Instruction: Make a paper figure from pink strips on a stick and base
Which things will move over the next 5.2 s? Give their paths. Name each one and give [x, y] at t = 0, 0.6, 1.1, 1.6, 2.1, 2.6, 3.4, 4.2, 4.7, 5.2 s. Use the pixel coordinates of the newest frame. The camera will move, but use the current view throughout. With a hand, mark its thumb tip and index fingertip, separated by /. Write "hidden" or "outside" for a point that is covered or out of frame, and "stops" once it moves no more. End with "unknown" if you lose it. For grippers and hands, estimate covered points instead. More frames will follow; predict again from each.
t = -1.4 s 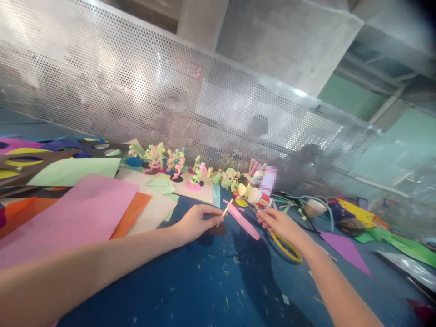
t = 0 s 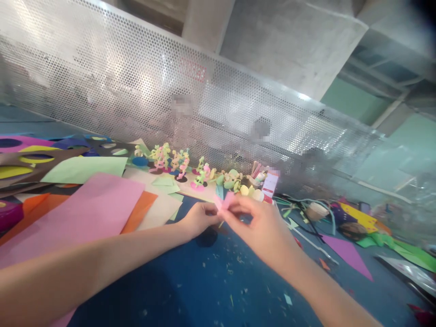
pink paper strip: [225, 203] [236, 232] [246, 247] [233, 239] [236, 242] [234, 223] [227, 220] [234, 220] stops
thin wooden stick: [223, 216] [226, 206] [224, 204] [226, 203] [226, 202] [224, 201] [225, 201] [226, 204] stops
left hand: [228, 219]/[228, 216] [224, 213]/[225, 203] [224, 210]/[226, 204] [226, 209]/[226, 203] [224, 208]/[226, 202] [223, 208]/[224, 199] [224, 208]/[226, 202] [224, 210]/[223, 199] [226, 211]/[223, 196] [227, 212]/[225, 203]
right hand: [226, 211]/[221, 211] [257, 269]/[251, 265] [270, 283]/[257, 261] [345, 201]/[344, 206] [224, 220]/[223, 215] [235, 224]/[234, 229] [232, 212]/[226, 211] [232, 211]/[231, 212] [233, 210]/[233, 215] [233, 210]/[239, 213]

